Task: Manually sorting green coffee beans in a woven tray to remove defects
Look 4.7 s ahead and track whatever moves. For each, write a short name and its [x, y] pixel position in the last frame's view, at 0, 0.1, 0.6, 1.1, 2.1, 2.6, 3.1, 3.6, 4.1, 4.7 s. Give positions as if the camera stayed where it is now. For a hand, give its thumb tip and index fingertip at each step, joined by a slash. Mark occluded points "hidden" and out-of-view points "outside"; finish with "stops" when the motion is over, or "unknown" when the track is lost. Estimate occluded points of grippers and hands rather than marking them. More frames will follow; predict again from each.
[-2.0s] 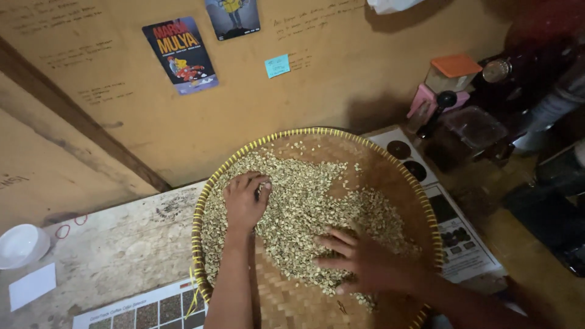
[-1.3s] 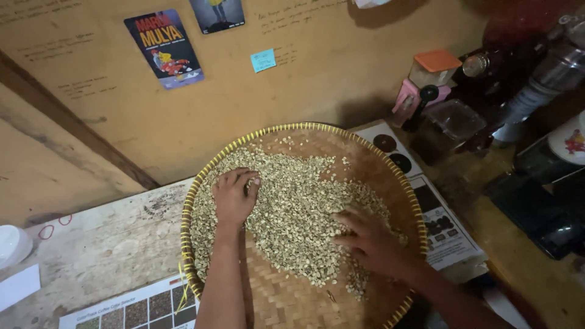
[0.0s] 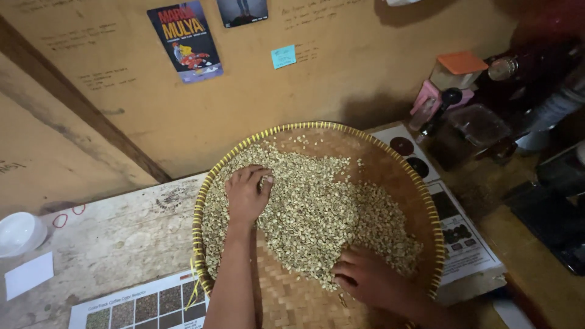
left hand: [271, 179]/[271, 172] [271, 179]/[271, 172] [272, 179]/[271, 171] [271, 180]/[271, 172] [270, 180]/[270, 173] [263, 173]/[263, 166] [239, 168]/[238, 157] [244, 169]/[240, 157] [279, 181]/[272, 166] [276, 175]/[276, 164]
right hand: [334, 277]/[335, 275] [333, 278]/[337, 280] [343, 265]/[346, 274] [375, 260]/[372, 244] [362, 291]/[339, 268] [322, 315]/[295, 294] [276, 298]/[255, 278] [296, 208]/[292, 188] [340, 202]/[340, 183] [350, 209]/[347, 185]

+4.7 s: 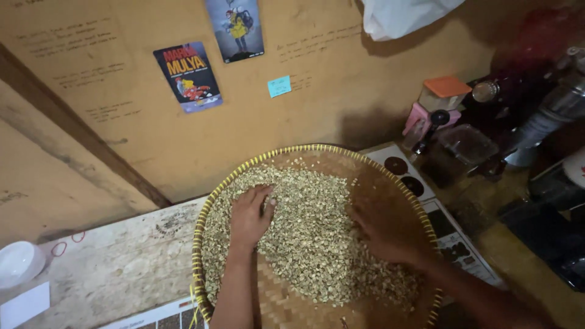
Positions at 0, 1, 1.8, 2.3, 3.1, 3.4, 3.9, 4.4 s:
pile of green coffee beans: [306, 233] [286, 239] [303, 234] [296, 241] [302, 230] [304, 224] [310, 231] [297, 237]
left hand: [272, 199]/[272, 187] [268, 197]/[266, 184] [260, 195]/[257, 184] [283, 205]/[275, 189] [236, 194]/[242, 188] [194, 201]/[200, 190] [225, 197]/[227, 185] [278, 204]/[268, 187]
right hand: [345, 231]/[341, 207] [322, 273]/[307, 260] [280, 280]/[271, 264] [309, 235]/[297, 224] outside/[259, 317] [234, 284]/[227, 264] [259, 216]/[267, 196] [305, 248]/[299, 240]

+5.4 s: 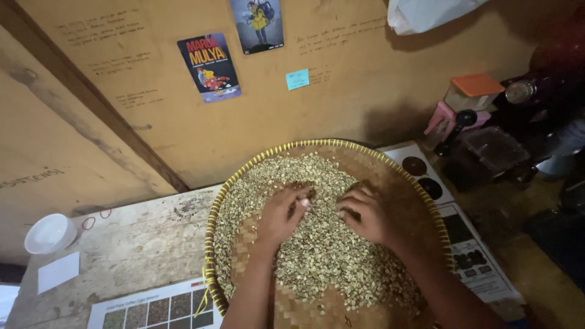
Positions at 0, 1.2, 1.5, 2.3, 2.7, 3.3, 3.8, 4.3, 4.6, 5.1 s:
left hand: [308, 202]/[309, 191] [298, 198]/[299, 187] [297, 199]/[299, 187] [297, 198]/[299, 186] [296, 197]/[299, 185] [298, 199]/[302, 187] [294, 197]/[298, 186] [291, 195]/[295, 183] stops
right hand: [340, 213]/[337, 209] [331, 243]/[333, 245] [333, 241]/[335, 243] [327, 243]/[331, 244] [329, 237]/[332, 238] [530, 181]/[534, 185] [403, 231]/[399, 229] unknown

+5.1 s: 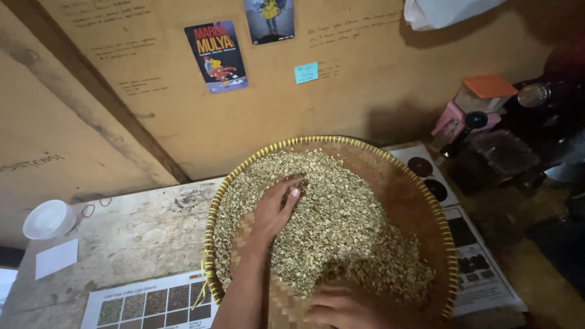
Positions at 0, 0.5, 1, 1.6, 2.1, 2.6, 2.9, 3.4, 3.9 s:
pile of green coffee beans: [322, 227] [322, 227] [319, 228] [316, 228] [311, 227] stops
left hand: [295, 192]/[299, 179] [292, 190]/[296, 177] [297, 192]/[300, 181] [298, 200]/[300, 195] [296, 194]/[299, 186] [295, 194]/[295, 183] stops
right hand: outside/[311, 325] outside/[288, 323] [315, 262]/[305, 253] [328, 216]/[327, 217] [315, 210]/[318, 209] [319, 210]/[322, 208] [319, 211]/[322, 209] [314, 207]/[315, 204] [312, 206]/[313, 204]

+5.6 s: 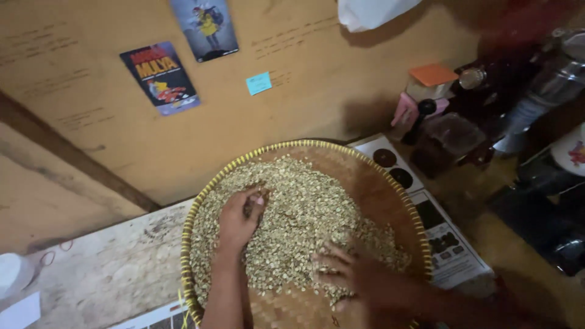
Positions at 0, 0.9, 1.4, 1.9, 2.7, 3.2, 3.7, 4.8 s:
pile of green coffee beans: [297, 230] [291, 224] [300, 221] [301, 221] [294, 217] [295, 219] [305, 220] [297, 222]
left hand: [261, 201]/[258, 188] [238, 195]/[235, 184] [209, 196]/[204, 187] [201, 197]/[200, 187] [188, 197]/[190, 186] [175, 203]/[179, 192] [197, 200]/[201, 190] [215, 196]/[218, 193]
right hand: [334, 302]/[313, 275] [268, 305]/[252, 294] [240, 224]/[237, 205] [245, 183]/[249, 164] [227, 253]/[218, 239] [238, 304]/[213, 278] [237, 221]/[233, 194] [277, 233]/[274, 217]

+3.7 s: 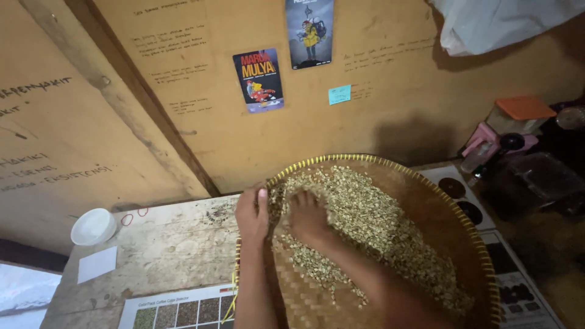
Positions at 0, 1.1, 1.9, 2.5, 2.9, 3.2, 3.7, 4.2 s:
pile of green coffee beans: [355, 233] [348, 233] [345, 244] stops
left hand: [261, 193]/[263, 184] [276, 192]/[277, 191] [339, 230]/[346, 220] [328, 208]/[326, 197] [330, 207]/[337, 195] [377, 246]/[373, 225] [339, 219]/[336, 207] [320, 206]/[321, 203]
right hand: [289, 220]/[288, 194] [327, 240]/[325, 224] [376, 221]/[380, 203] [353, 209]/[359, 187] [353, 239]/[348, 233] [402, 237]/[399, 226] [409, 270]/[404, 265] [411, 316]/[408, 317]

